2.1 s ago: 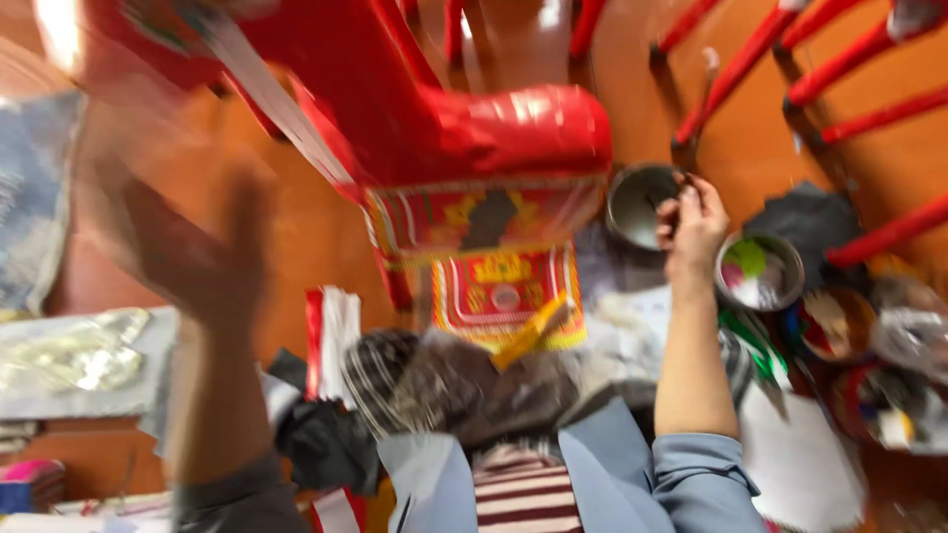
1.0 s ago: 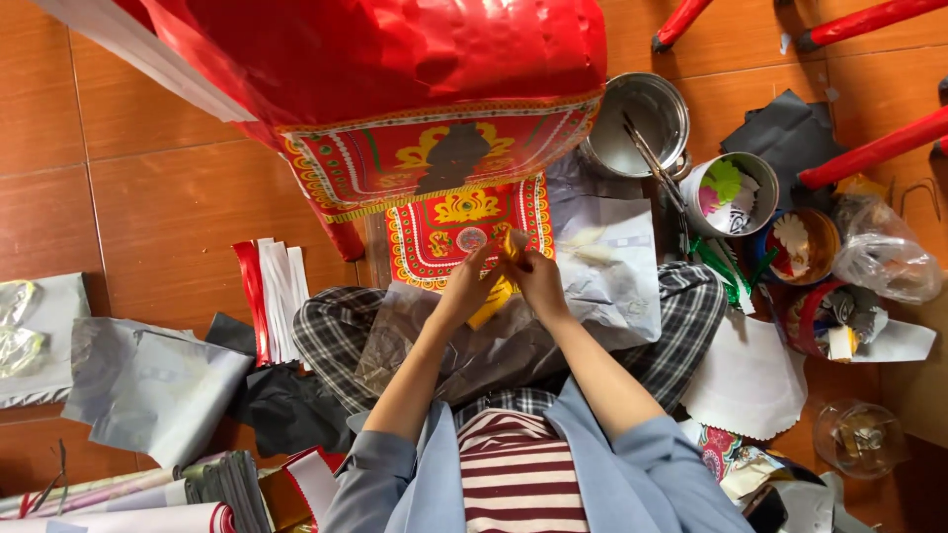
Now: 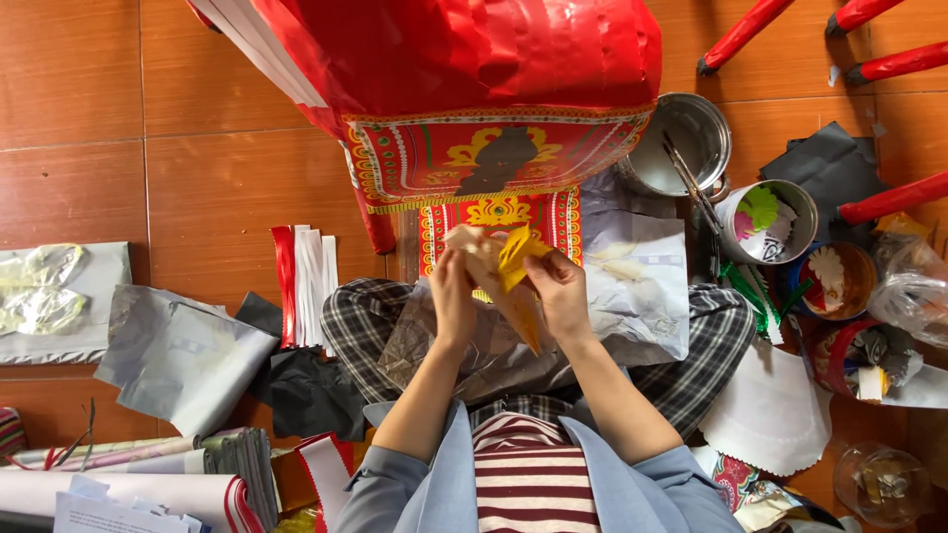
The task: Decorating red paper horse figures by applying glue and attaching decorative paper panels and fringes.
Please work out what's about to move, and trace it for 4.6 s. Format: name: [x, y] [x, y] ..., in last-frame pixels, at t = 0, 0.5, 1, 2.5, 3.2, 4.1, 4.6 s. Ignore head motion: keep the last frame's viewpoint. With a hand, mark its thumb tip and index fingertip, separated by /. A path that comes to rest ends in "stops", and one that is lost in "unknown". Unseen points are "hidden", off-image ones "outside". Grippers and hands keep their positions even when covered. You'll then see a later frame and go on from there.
yellow fringed paper mane: [518, 264] [523, 289] [503, 303] [393, 174] hidden hidden hidden
folded yellow paper strip: [504, 296] [246, 408] [362, 489] hidden hidden hidden hidden
left hand: [462, 253]/[476, 252] [215, 353]/[237, 341] [377, 303]/[370, 264] [189, 207]/[158, 157] unknown
right hand: [517, 256]/[523, 271] [554, 273]/[548, 248] [514, 300]/[485, 271] [611, 152]/[619, 74] unknown

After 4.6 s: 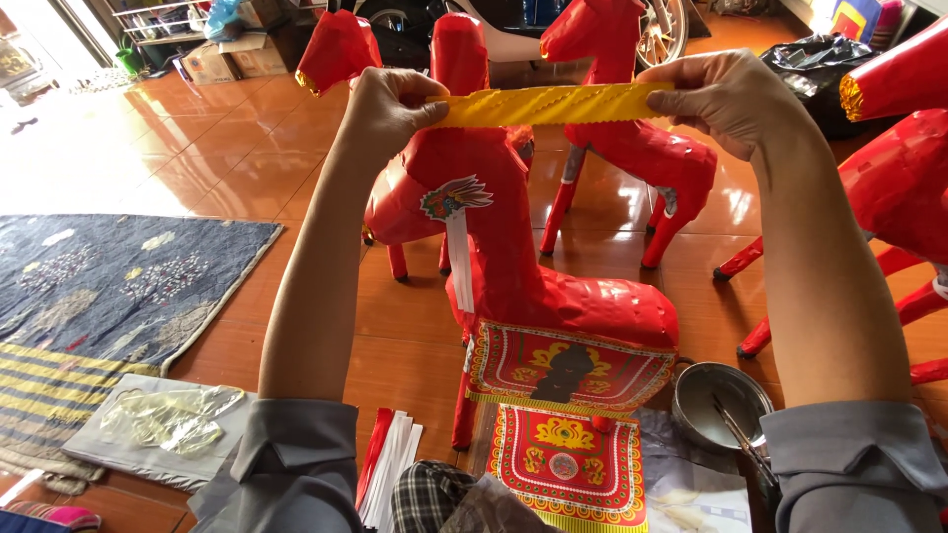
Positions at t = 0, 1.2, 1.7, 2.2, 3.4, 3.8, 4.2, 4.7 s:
yellow fringed paper mane: [548, 105] [544, 113] [535, 119] [514, 149] [499, 154] stops
left hand: [451, 107]/[450, 98] [449, 117]/[448, 115] [445, 120]/[444, 116] stops
right hand: [650, 103]/[640, 78] [645, 117]/[642, 102] [633, 121]/[632, 107] [588, 200]/[587, 194] [524, 239]/[524, 233] [524, 241]/[522, 232] [525, 245]/[524, 227] [526, 231]/[540, 204]

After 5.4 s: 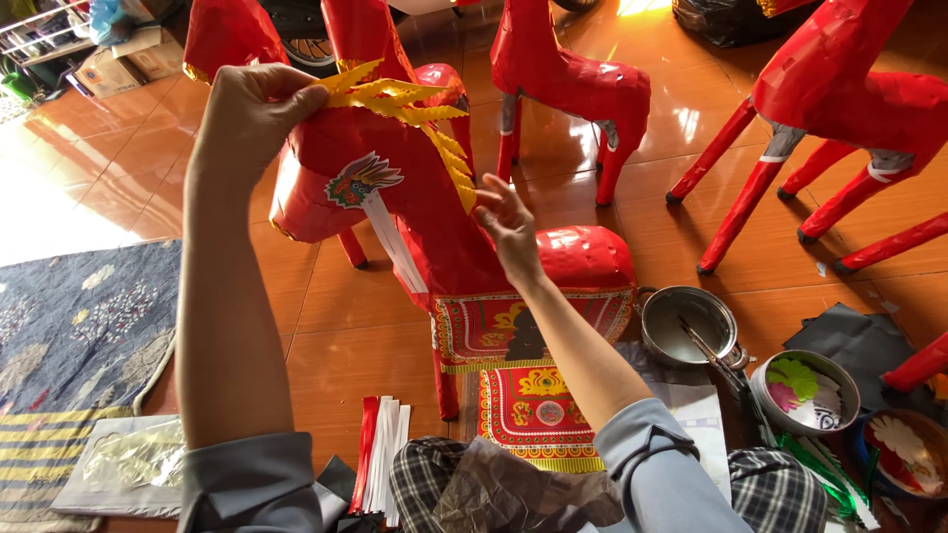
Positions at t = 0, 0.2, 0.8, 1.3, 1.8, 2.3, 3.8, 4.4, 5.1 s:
red paper horse with saddle panel: [462, 249] [462, 249] [462, 249] [462, 249] [462, 249] [462, 249] [462, 249] [491, 255] [483, 249]
yellow fringed paper mane: [412, 108] [412, 107] [401, 107] [393, 103] [371, 102] [379, 103] [442, 150] stops
left hand: [327, 89]/[330, 88] [324, 83]/[320, 80] [326, 89]/[327, 94] [325, 90]/[338, 91] [325, 91]/[337, 91] [305, 88]/[325, 95] unknown
right hand: [476, 213]/[483, 179] [474, 197]/[480, 168] [481, 195]/[483, 170] [416, 69]/[410, 13] [355, 38]/[356, 12] outside [529, 254]/[532, 229] [538, 409]/[538, 404] [597, 317]/[584, 291]

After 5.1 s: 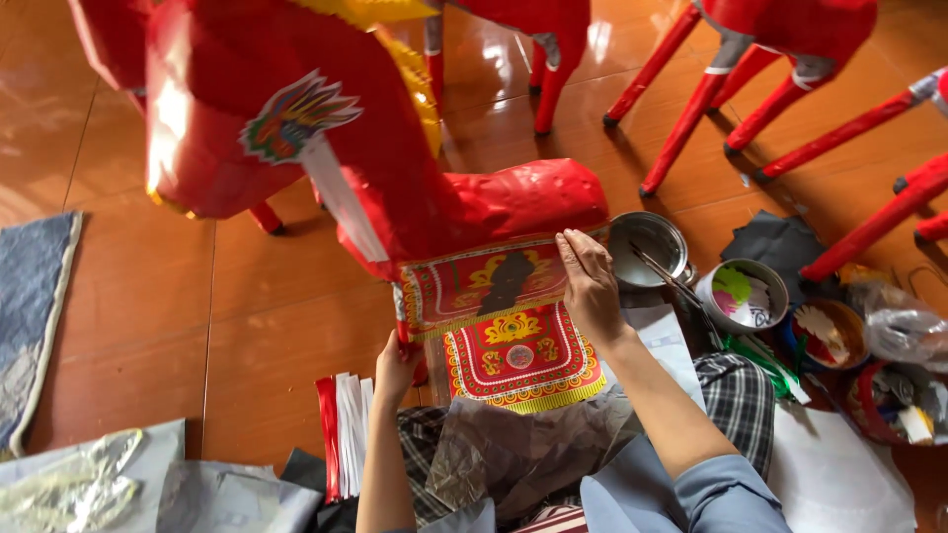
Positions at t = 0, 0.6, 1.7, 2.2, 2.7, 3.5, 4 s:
red paper horse with saddle panel: [430, 200] [441, 178] [465, 137] [526, 230] [530, 241] [517, 242] [486, 235]
thin dark glue brush: [670, 278] [670, 278] [670, 278] hidden hidden [652, 260] [626, 291]
left hand: [423, 349]/[411, 339] [436, 344]/[423, 325] [414, 358]/[423, 365] [437, 356]/[404, 324] [470, 366]/[449, 348] [446, 374]/[434, 369] [426, 373]/[416, 364]
right hand: [570, 262]/[556, 236] [545, 290]/[531, 286] [418, 247]/[435, 246] [582, 311]/[556, 288] [605, 287]/[588, 264] [654, 265]/[653, 263] [639, 315]/[639, 303]

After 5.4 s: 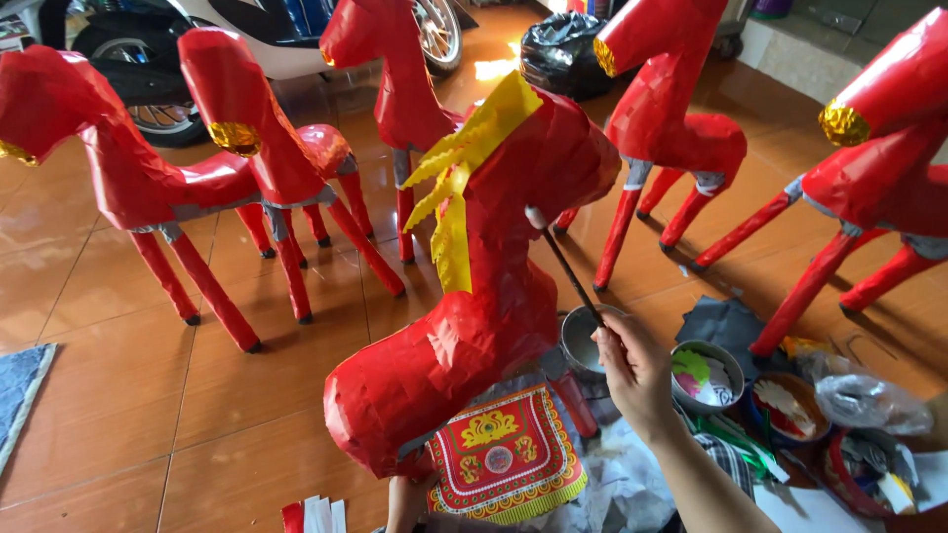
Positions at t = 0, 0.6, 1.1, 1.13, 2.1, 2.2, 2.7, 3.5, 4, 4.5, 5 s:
red paper horse with saddle panel: hidden [485, 332] [517, 322] [517, 320] [517, 321] [511, 325] [499, 331] [495, 334] [510, 317] [483, 334] [460, 344]
thin dark glue brush: [570, 274] [565, 287] [437, 456] [424, 462] [392, 469] [391, 464] [569, 406] [537, 402] [383, 472] [597, 350] [593, 377]
right hand: [606, 328]/[598, 310] [580, 318]/[580, 317] [468, 469]/[464, 467] [456, 474]/[451, 474] [433, 499]/[428, 496] [434, 494]/[427, 491] [569, 431]/[568, 422] [541, 427]/[545, 425] [431, 487]/[427, 487] [624, 371]/[617, 364] [615, 398]/[617, 398]

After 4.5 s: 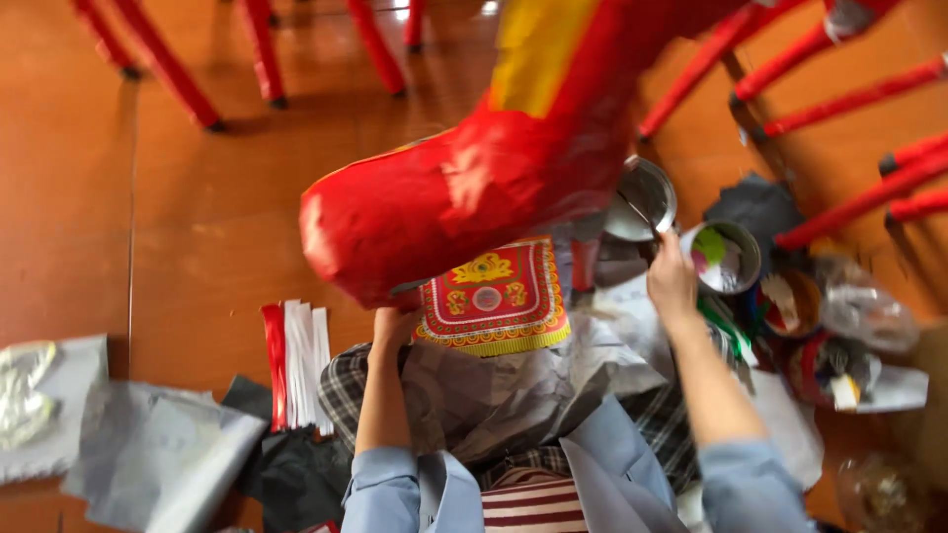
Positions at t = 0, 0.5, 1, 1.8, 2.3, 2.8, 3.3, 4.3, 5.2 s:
red paper horse with saddle panel: [511, 170] [486, 183] stops
thin dark glue brush: [640, 216] [605, 242] [598, 263] [515, 310] [509, 310] [516, 279] [526, 279] [640, 224] [642, 232]
left hand: [427, 305]/[417, 303] [421, 339]/[406, 326] [594, 398]/[594, 358] [524, 386]/[537, 378] [488, 368]/[480, 368] [488, 368]/[479, 371] [487, 369]/[479, 370] [564, 434]/[573, 420] [409, 381]/[411, 353]
right hand: [659, 246]/[654, 236] [627, 265]/[628, 265] [626, 265]/[614, 265] [527, 326]/[523, 324] [534, 316]/[523, 310] [532, 297]/[521, 287] [545, 295]/[538, 294] [667, 243]/[665, 244] [533, 338]/[535, 335]

